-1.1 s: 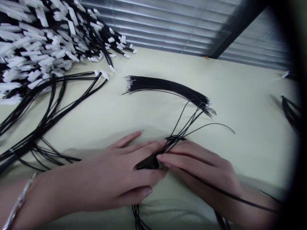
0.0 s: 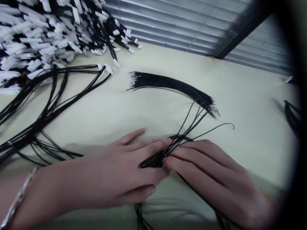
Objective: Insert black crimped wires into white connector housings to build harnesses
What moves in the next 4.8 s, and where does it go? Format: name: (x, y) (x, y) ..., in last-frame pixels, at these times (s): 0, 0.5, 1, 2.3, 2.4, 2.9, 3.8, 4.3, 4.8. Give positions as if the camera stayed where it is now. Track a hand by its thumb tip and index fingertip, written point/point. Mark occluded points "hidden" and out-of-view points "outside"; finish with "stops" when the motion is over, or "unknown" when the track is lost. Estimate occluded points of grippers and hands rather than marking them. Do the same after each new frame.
black wire harness with white connectors: (167, 149) (167, 149) (167, 149) (167, 149) (167, 149) (166, 150) (166, 148) (176, 122) hidden
pair of long black wires: (213, 208) (209, 213) (204, 218) (224, 182) (224, 186) (218, 202) (239, 179) hidden hidden
left hand: (154, 185)/(160, 178) (154, 186)/(159, 179) (154, 187)/(157, 180) (153, 182)/(166, 176) (153, 183)/(166, 176) (153, 184)/(164, 176) (152, 183)/(168, 178) (153, 166)/(187, 139) unknown
right hand: (188, 173)/(169, 171) (183, 183)/(164, 175) (182, 174)/(163, 169) (176, 160)/(177, 162) (178, 158)/(177, 164) (184, 176)/(171, 167) (181, 154)/(182, 166) (183, 148)/(163, 144) unknown

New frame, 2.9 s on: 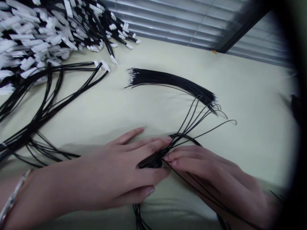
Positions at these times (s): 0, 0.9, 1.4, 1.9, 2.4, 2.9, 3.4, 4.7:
black wire harness with white connectors: (166, 149) (166, 147) (175, 121) hidden hidden hidden hidden hidden
pair of long black wires: (221, 204) (243, 179) hidden hidden hidden hidden hidden hidden
left hand: (152, 184)/(164, 176) (151, 183)/(167, 178) (150, 168)/(186, 139) unknown
right hand: (185, 176)/(171, 168) (181, 153)/(182, 166) (182, 148)/(162, 144) unknown

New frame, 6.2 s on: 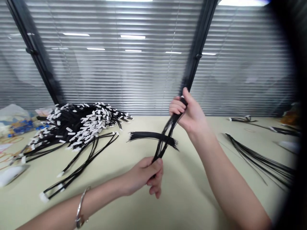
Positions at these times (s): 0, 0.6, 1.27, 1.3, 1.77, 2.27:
black wire harness with white connectors: (164, 141) (154, 151) (131, 158) (130, 156) (109, 135) (94, 140)
left hand: (165, 158)/(158, 176) (131, 123)/(148, 117) (114, 105)/(120, 115) (110, 102)/(116, 110) (78, 96)/(79, 93) (68, 103)/(61, 103)
right hand: (184, 89)/(183, 100) (129, 136)/(147, 150) (118, 128)/(122, 151) (119, 128)/(120, 149) (108, 137)/(117, 158) (104, 157)/(112, 170)

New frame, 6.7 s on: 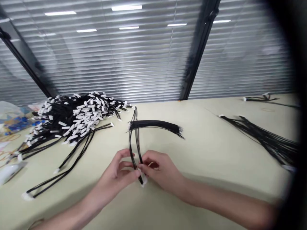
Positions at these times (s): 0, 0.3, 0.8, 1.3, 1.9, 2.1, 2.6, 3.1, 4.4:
black wire harness with white connectors: (137, 152) (133, 160) (129, 175) (127, 180) (131, 181) (132, 182) (131, 183) (129, 187) (133, 187)
left hand: (138, 166)/(133, 156) (139, 172)/(132, 176) (134, 184)/(138, 194) (136, 186)/(145, 192) (135, 184)/(153, 190) (133, 186)/(153, 190) (133, 193)/(153, 191) (140, 184)/(150, 183) unknown
right hand: (141, 166)/(145, 170) (144, 156)/(149, 161) (146, 160)/(147, 151) (143, 164)/(147, 157) (144, 161)/(147, 156) (144, 161)/(146, 156) (147, 166)/(145, 161) (153, 172)/(152, 173) (138, 193)/(140, 189)

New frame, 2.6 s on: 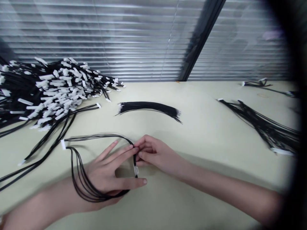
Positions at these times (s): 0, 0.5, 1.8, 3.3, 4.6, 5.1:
black wire harness with white connectors: (120, 172) (117, 178) (121, 183) hidden (119, 193) (121, 194)
left hand: (122, 180)/(146, 180) (131, 173)/(142, 171) unknown
right hand: (139, 153)/(137, 148) (146, 160)/(145, 161) (127, 191)/(129, 184) (182, 119)/(187, 120) (138, 194)/(135, 189) (135, 194)/(135, 196)

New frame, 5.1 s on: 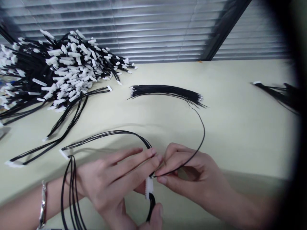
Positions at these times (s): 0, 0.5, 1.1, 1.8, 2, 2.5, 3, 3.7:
black wire harness with white connectors: (139, 176) (141, 176) (141, 177) (143, 177) (141, 179) (143, 181) (145, 181) hidden
bundle of short black crimped wires: (167, 90) (167, 90) (167, 90) (167, 90) (167, 90) (167, 90) (165, 89) (144, 113)
single black crimped wire: (199, 148) (199, 160) (203, 165) (213, 168) (214, 165) (214, 164) (211, 156) hidden
left hand: (140, 181)/(154, 163) (147, 191)/(161, 162) (149, 191)/(157, 166) (146, 187)/(158, 164) (146, 195)/(161, 170) (148, 194)/(162, 170) (150, 197)/(165, 174) unknown
right hand: (155, 178)/(155, 180) (158, 177)/(163, 182) (153, 179)/(158, 188) (183, 119)/(178, 118) (198, 104)/(196, 107) (206, 103)/(201, 107) (183, 99)/(185, 90) (177, 124)/(179, 124)

